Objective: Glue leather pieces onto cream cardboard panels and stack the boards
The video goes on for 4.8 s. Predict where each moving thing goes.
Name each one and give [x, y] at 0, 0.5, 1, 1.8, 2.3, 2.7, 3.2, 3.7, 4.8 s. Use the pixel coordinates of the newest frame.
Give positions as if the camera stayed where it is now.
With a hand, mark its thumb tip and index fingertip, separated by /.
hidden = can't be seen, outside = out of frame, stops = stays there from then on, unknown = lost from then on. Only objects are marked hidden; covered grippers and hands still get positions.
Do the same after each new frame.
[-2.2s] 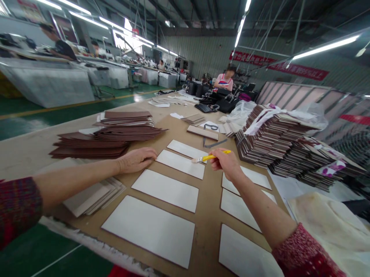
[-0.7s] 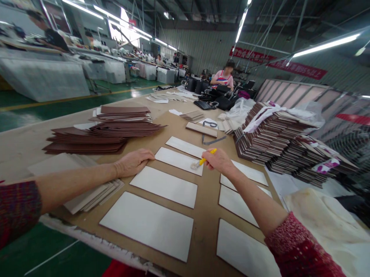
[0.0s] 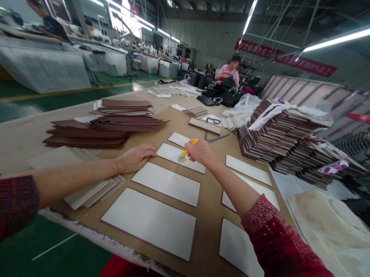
yellow-handled glue brush: [188, 149] [171, 144] [207, 158] [227, 150] outside outside outside outside outside
left hand: [150, 156]/[157, 157] [149, 156]/[157, 157] [149, 157]/[156, 157] [143, 169]/[154, 166] unknown
right hand: [187, 147]/[186, 152] [173, 140]/[171, 145] [206, 155]/[205, 158] [232, 142]/[225, 146] outside outside outside outside outside/[343, 266]

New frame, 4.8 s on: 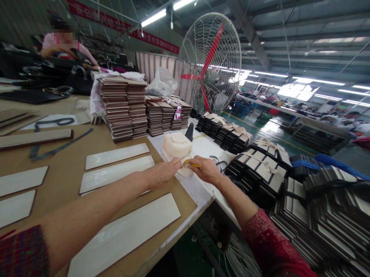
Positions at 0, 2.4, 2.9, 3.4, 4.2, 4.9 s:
yellow-handled glue brush: [193, 165] hidden outside outside outside [24, 219]

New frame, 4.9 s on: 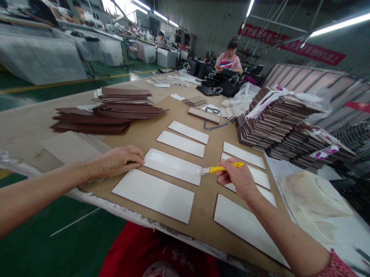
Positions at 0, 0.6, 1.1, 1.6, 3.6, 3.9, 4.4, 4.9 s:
yellow-handled glue brush: [220, 168] [169, 154] [181, 162] [214, 173] [219, 164] [200, 164] [154, 170] [161, 176]
right hand: [221, 160]/[219, 165] [171, 146]/[169, 152] [183, 154]/[181, 160] [214, 166]/[213, 172] [221, 156]/[220, 161] [204, 155]/[199, 159] [154, 162]/[153, 167] [161, 168]/[159, 175]

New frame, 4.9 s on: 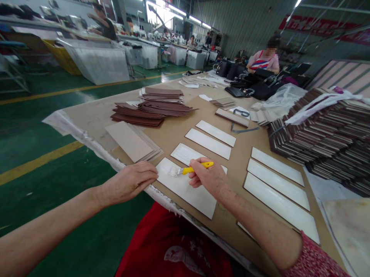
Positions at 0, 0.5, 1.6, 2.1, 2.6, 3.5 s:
yellow-handled glue brush: [191, 169] [227, 191] [177, 171] [199, 186] [234, 208] [184, 169]
left hand: [154, 179]/[160, 180] [151, 181]/[158, 179] [146, 181]/[154, 178] stops
right hand: [191, 161]/[189, 168] [226, 182]/[223, 189] [174, 166]/[174, 171] [197, 179]/[196, 186] [231, 200]/[230, 209] [184, 162]/[183, 168]

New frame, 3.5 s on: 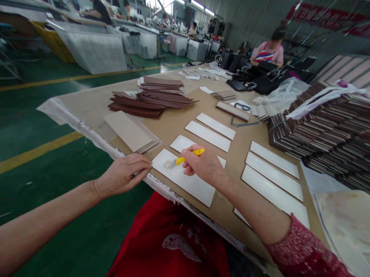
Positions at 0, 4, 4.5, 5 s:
yellow-handled glue brush: [184, 158] hidden outside outside
beige rectangular sheet: [128, 131] [168, 156] [192, 180] [203, 184]
left hand: [146, 170]/[152, 169] [165, 160]/[189, 145] [198, 199]/[223, 184] [186, 185]/[203, 170]

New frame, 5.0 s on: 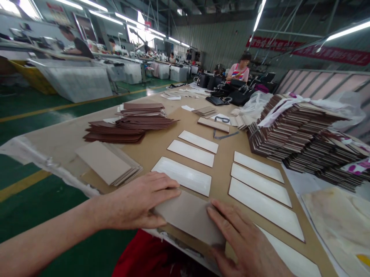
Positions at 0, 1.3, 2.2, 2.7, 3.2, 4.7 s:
beige rectangular sheet: [182, 213] [193, 191] [171, 201] [171, 201] [172, 202] [168, 202]
left hand: [165, 216]/[182, 195] [125, 206]/[139, 191] [133, 200]/[139, 190] [136, 201]/[139, 192] [135, 201]/[140, 192] [142, 209]/[139, 197]
right hand: [224, 240]/[208, 209] [225, 214]/[215, 190] [202, 216]/[192, 195] [200, 216]/[192, 196] [199, 219]/[190, 198] [194, 229]/[190, 204]

